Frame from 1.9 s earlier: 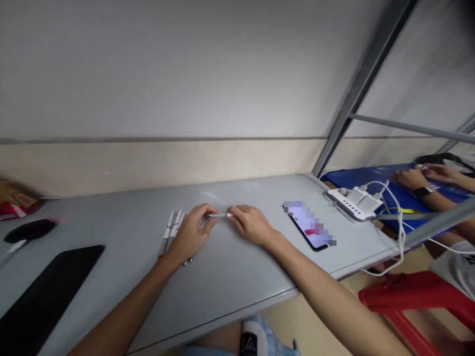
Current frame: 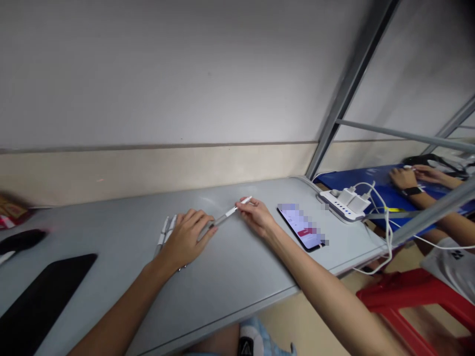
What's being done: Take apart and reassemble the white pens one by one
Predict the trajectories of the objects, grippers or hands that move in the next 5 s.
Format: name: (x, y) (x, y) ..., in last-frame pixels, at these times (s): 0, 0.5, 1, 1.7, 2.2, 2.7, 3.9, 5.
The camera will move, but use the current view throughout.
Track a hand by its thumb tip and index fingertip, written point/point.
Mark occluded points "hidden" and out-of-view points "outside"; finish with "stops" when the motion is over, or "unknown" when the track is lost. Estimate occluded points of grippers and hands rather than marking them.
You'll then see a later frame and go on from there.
white pen with grey grip: (230, 212) (253, 211) (253, 211) (257, 222) hidden hidden hidden hidden
white pen with grey grip: hidden (192, 240) (195, 238) (198, 235) (203, 228) (212, 222) stops
left hand: (214, 229)/(215, 224) (193, 230)/(195, 220) (202, 233)/(202, 224) (202, 235)/(206, 229) (205, 227)/(208, 223) (211, 227)/(215, 223) (207, 226)/(210, 225) (209, 228)/(208, 232)
right hand: (238, 206)/(241, 202) (250, 194)/(249, 188) (251, 192)/(250, 187) (248, 209)/(246, 208) (250, 209)/(251, 204) (227, 219)/(227, 224) (228, 219)/(229, 219) (228, 225)/(225, 223)

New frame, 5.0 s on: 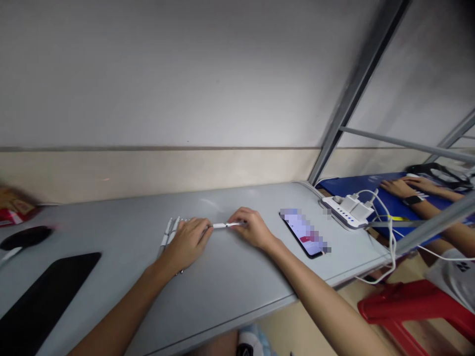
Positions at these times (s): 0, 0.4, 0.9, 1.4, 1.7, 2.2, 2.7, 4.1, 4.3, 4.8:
white pen with grey grip: (217, 226) (227, 215) (224, 220) (219, 224) (220, 219) (220, 219) (218, 224) (259, 215) stops
left hand: (213, 230)/(212, 234) (207, 225)/(215, 221) (210, 227)/(215, 226) (214, 228)/(215, 227) (205, 221)/(206, 225) (210, 226)/(209, 217) (209, 227)/(211, 228) (195, 233)/(194, 229) (201, 233)/(198, 227) (203, 233)/(201, 229)
right hand: (231, 227)/(228, 226) (243, 215)/(238, 212) (239, 219)/(233, 216) (232, 221)/(234, 232) (234, 217)/(235, 226) (234, 217)/(232, 222) (231, 222)/(230, 230) (258, 195)/(255, 189) (259, 195)/(256, 189) (256, 197)/(251, 194)

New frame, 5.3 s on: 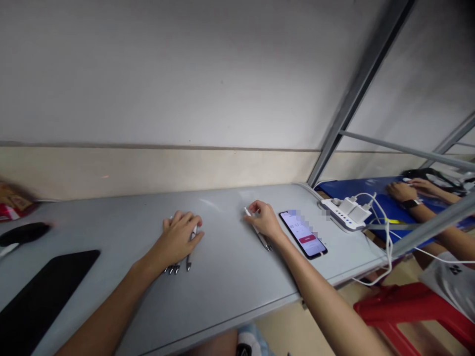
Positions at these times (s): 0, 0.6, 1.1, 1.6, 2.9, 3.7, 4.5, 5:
white pen with grey grip: (192, 244) (192, 244) (196, 239) (215, 228) (217, 223) (219, 226) (226, 219) (219, 224)
left hand: (202, 232)/(200, 230) (202, 232)/(200, 230) (201, 235)/(201, 233) (218, 233)/(219, 232) (213, 228)/(213, 233) (212, 229)/(210, 237) (210, 226)/(217, 224) (213, 229)/(215, 232)
right hand: (245, 218)/(250, 212) (251, 218)/(253, 216) (256, 206)/(257, 205) (230, 227)/(231, 227) (233, 225)/(231, 216) (235, 227)/(230, 226) (243, 217)/(238, 215) (233, 223)/(231, 226)

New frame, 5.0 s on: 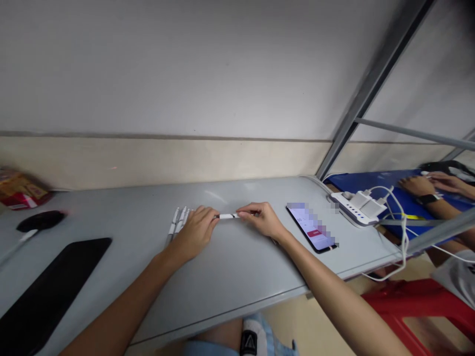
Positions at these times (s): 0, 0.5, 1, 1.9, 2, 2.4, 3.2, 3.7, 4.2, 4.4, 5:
white pen with grey grip: (225, 216) (224, 214) (225, 216) (222, 216) (221, 216) (224, 221) (265, 207) (267, 207) (261, 214) (260, 221) (261, 225)
left hand: (219, 220)/(221, 223) (220, 218)/(222, 220) (220, 219)/(223, 221) (215, 219)/(217, 225) (214, 219)/(216, 225) (214, 219)/(216, 228) (196, 220)/(198, 215) (200, 220)/(199, 213) (203, 221)/(203, 215) stops
right hand: (239, 214)/(237, 218) (243, 212)/(241, 212) (245, 209)/(247, 221) (240, 217)/(238, 219) (238, 217)/(240, 224) (240, 220)/(245, 230) (266, 188)/(263, 181) (268, 187)/(265, 184) (255, 201)/(253, 195) (251, 207)/(251, 203) (253, 210)/(254, 205)

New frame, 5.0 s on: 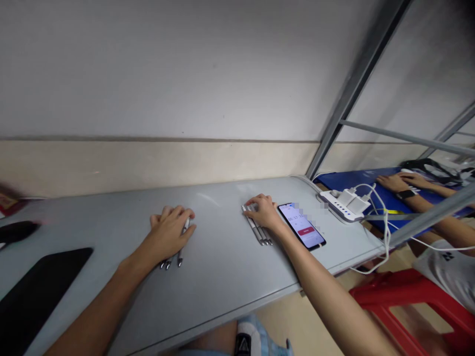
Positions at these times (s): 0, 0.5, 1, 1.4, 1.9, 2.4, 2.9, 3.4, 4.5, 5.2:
white pen with grey grip: (183, 241) (183, 242) (183, 241) (186, 240) (220, 228) (215, 216) (211, 217) (214, 215) (220, 215) (222, 210)
left hand: (194, 225)/(193, 221) (195, 226)/(194, 222) (194, 225)/(192, 221) (192, 229)/(194, 224) (218, 229)/(220, 229) (209, 223)/(209, 223) (201, 221)/(202, 231) (209, 222)/(209, 223) (209, 221)/(212, 226) (203, 219)/(210, 216)
right hand: (245, 212)/(246, 207) (245, 212)/(246, 207) (254, 199)/(254, 197) (250, 202)/(249, 199) (227, 226)/(224, 226) (234, 209)/(240, 225) (232, 214)/(229, 215) (234, 212)/(231, 208) (239, 214)/(232, 215) (241, 208)/(234, 206)

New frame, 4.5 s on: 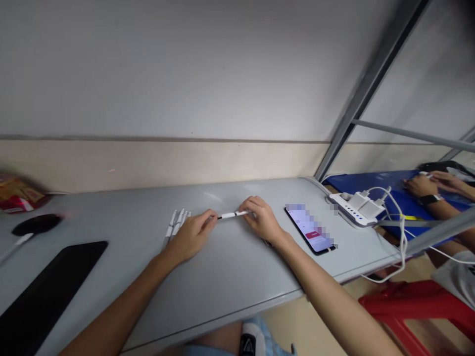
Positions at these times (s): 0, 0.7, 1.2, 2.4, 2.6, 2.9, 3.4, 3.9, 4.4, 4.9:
white pen with grey grip: (226, 215) (229, 209) (223, 214) (224, 212) (223, 212) (223, 214) (219, 217) (254, 213) (262, 211) (259, 209)
left hand: (216, 220)/(219, 225) (210, 218)/(216, 215) (216, 220)/(220, 219) (208, 212)/(209, 221) (210, 215)/(211, 207) (210, 220)/(208, 214) (203, 221)/(205, 231) (213, 219)/(215, 220) (191, 215)/(190, 213) (188, 217)/(186, 213)
right hand: (245, 214)/(239, 215) (248, 208)/(241, 206) (241, 213)/(234, 209) (243, 207)/(241, 212) (243, 208)/(241, 213) (241, 209)/(239, 214) (237, 213)/(232, 217) (256, 191)/(249, 192) (263, 188)/(259, 186) (257, 191)/(256, 192)

